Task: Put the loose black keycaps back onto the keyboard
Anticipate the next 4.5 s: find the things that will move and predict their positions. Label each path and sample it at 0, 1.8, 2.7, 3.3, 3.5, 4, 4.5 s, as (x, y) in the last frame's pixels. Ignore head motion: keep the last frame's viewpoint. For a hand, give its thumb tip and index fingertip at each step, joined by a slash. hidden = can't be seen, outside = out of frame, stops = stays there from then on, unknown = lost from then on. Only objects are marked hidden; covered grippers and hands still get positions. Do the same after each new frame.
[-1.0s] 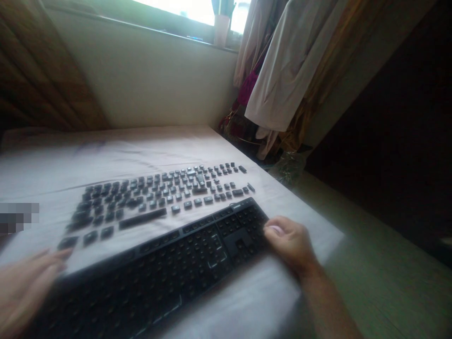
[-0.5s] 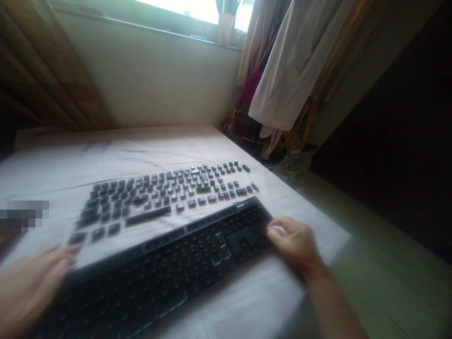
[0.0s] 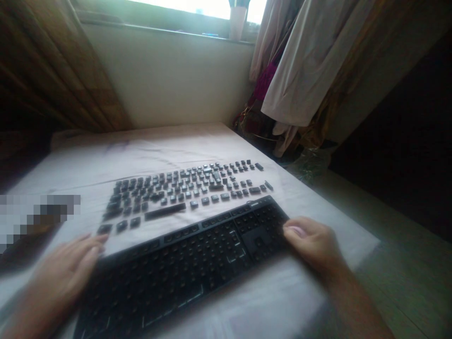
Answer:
small pink cloth: (297, 231) (307, 231) (314, 237) (305, 236) (305, 238) (300, 235) (304, 238)
right hand: (288, 229)/(285, 233) (296, 228)/(293, 233) (299, 234)/(298, 237) (296, 236)/(292, 239) stops

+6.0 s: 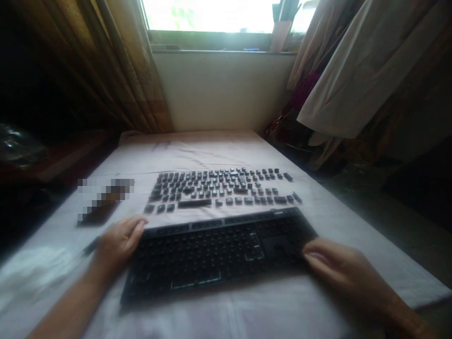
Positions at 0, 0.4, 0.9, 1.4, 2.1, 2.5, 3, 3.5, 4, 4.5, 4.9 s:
small pink cloth: (314, 256) (315, 259) (299, 259) (301, 259) (303, 261) (295, 262) hidden hidden hidden hidden hidden
right hand: (307, 254)/(304, 259) (307, 257)/(304, 264) (299, 258)/(297, 269) (297, 257)/(293, 265) (299, 258)/(296, 264) (291, 259)/(290, 269) (288, 261)/(290, 273) (289, 259)/(287, 268) (291, 259)/(289, 268) (284, 261)/(281, 268) (283, 262)/(284, 275)

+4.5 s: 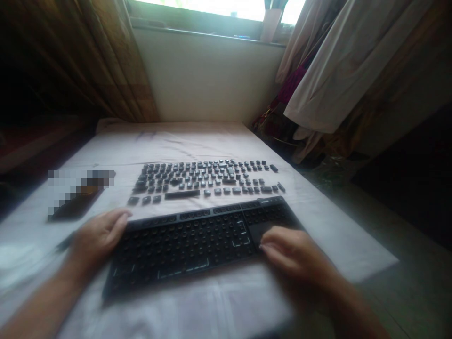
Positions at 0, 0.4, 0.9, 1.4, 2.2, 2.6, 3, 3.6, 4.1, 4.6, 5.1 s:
small pink cloth: hidden hidden hidden hidden (251, 249) (250, 249) (249, 248) (247, 247) (240, 254) (240, 252) (239, 250)
left hand: (124, 217)/(128, 216) (125, 218)/(129, 216) (125, 218)/(130, 216) (125, 217)/(130, 218) (125, 217)/(130, 216) (125, 217)/(130, 216) (125, 217)/(130, 217) (125, 217)/(130, 216) (126, 218)/(130, 216) (129, 218)/(132, 218) (129, 217)/(128, 227)
right hand: (267, 244)/(264, 251) (266, 245)/(267, 256) (266, 246)/(268, 259) (265, 246)/(265, 257) (256, 247)/(255, 255) (255, 248)/(259, 261) (255, 247)/(257, 259) (252, 243)/(252, 252) (245, 249)/(244, 257) stops

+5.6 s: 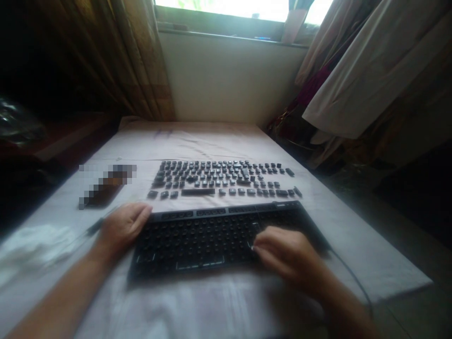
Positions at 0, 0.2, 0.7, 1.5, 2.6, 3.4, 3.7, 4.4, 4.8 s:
small pink cloth: (254, 248) (245, 252) hidden hidden hidden hidden hidden hidden hidden
right hand: (259, 247)/(256, 253) (252, 250)/(250, 257) (251, 252)/(250, 261) (250, 251)/(248, 259) (242, 254)/(241, 263) (240, 253)/(239, 262) (240, 254)/(240, 263) (213, 257)/(210, 270) (210, 256)/(208, 273)

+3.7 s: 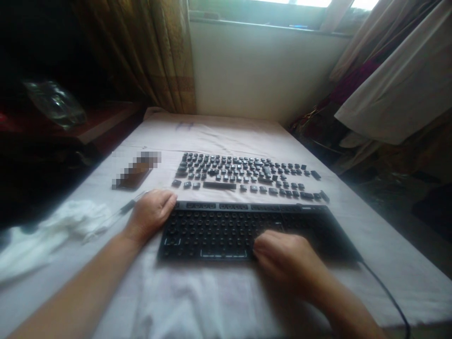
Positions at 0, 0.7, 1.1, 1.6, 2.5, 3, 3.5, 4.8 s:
right hand: (263, 250)/(262, 258) (236, 249)/(233, 260) (233, 247)/(232, 262) (232, 247)/(233, 266) (199, 250)/(197, 264) (202, 248)/(199, 262) (203, 251)/(199, 265) (190, 249)/(187, 264)

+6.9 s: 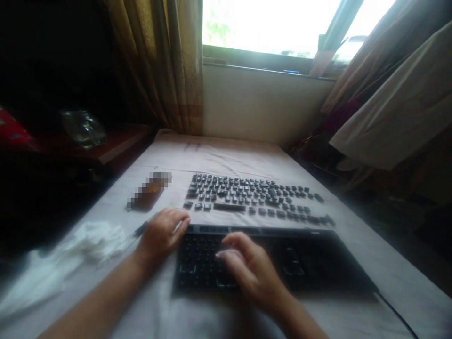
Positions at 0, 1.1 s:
small pink cloth: (226, 254) (209, 258)
left hand: (188, 221)/(189, 222) (185, 253)/(190, 248)
right hand: (225, 252)/(221, 251) (232, 252)/(220, 239)

